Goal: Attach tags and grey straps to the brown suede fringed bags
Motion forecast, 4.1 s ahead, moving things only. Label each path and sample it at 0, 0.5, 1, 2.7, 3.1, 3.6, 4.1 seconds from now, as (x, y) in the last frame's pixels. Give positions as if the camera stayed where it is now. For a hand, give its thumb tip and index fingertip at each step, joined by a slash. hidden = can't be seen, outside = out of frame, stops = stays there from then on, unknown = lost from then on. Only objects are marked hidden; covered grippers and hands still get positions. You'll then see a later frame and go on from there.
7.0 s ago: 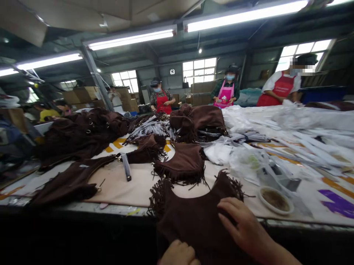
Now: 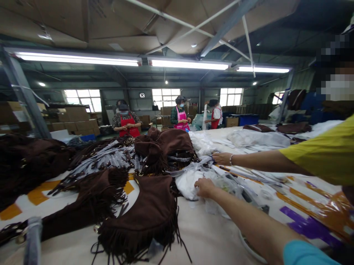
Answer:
small white tissue wrapper: hidden (196, 184) outside outside outside outside outside
right hand: (197, 191)/(197, 186) (196, 185)/(198, 184) outside unknown

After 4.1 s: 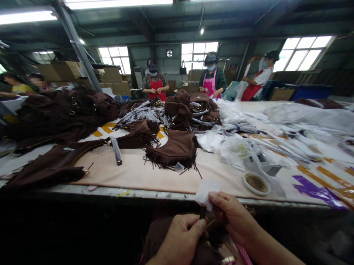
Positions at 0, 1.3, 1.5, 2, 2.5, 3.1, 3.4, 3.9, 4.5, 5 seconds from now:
brown suede fringed bag: (199, 247) (195, 259) (193, 258) (213, 235) (198, 227) (186, 247) (192, 244) (190, 235) (192, 230) (193, 230)
small white tissue wrapper: (207, 195) (208, 223) (205, 223) (191, 211) (188, 223) (185, 236) (185, 239) (189, 245) (195, 250) (199, 246)
left hand: (207, 221)/(208, 240) (201, 224)/(202, 230) (194, 222)/(196, 223) (202, 258)/(218, 234) (186, 263)/(186, 262) (184, 239)/(179, 248) (191, 235)/(181, 244) (190, 225)/(182, 252) (201, 259)/outside (200, 245)/(193, 264)
right hand: (209, 193)/(211, 205) (203, 253)/(195, 239) (201, 254)/(194, 245) unknown

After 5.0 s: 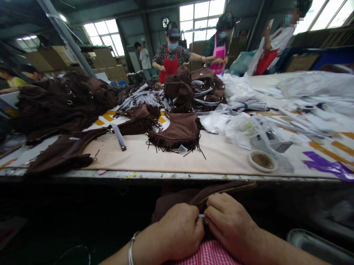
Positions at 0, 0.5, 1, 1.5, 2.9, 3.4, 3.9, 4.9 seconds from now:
brown suede fringed bag: (196, 205) (197, 202) (197, 201) (196, 196) hidden hidden (197, 206) (194, 204)
left hand: (203, 217)/(196, 233) (199, 218)/(196, 228) (192, 218)/(190, 223) (205, 221)/(196, 229) unknown
right hand: (208, 214)/(211, 227) (206, 218)/(207, 227) (202, 218)/(201, 223) (208, 218)/(206, 222) (283, 132)/(282, 136) (292, 141)/(293, 147) (253, 168)/(256, 175) (208, 221)/(211, 227)

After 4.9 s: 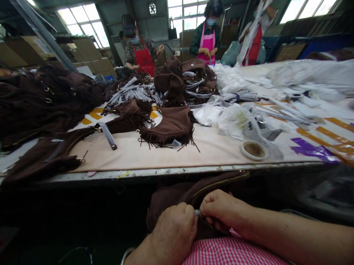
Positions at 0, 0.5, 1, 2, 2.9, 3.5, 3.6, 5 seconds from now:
brown suede fringed bag: (188, 199) (192, 197) (189, 199) (183, 222) (183, 202) (179, 203) (179, 203) (186, 205)
small white tissue wrapper: (197, 213) (197, 214) hidden hidden (187, 217) (187, 221) (186, 219) (184, 219)
left hand: (192, 216)/(192, 223) (194, 209)/(193, 227) (193, 211)/(190, 229) (187, 206)/(184, 222) (182, 225)/(183, 230) (185, 224)/(184, 227) (186, 224)/(183, 227) (184, 207)/(182, 230)
right hand: (203, 214)/(205, 220) (204, 221)/(192, 206) (195, 226)/(190, 223) (192, 213)/(191, 218) (195, 221)/(188, 213) (186, 213)/(182, 217) (186, 210)/(184, 216) (196, 226)/(193, 233)

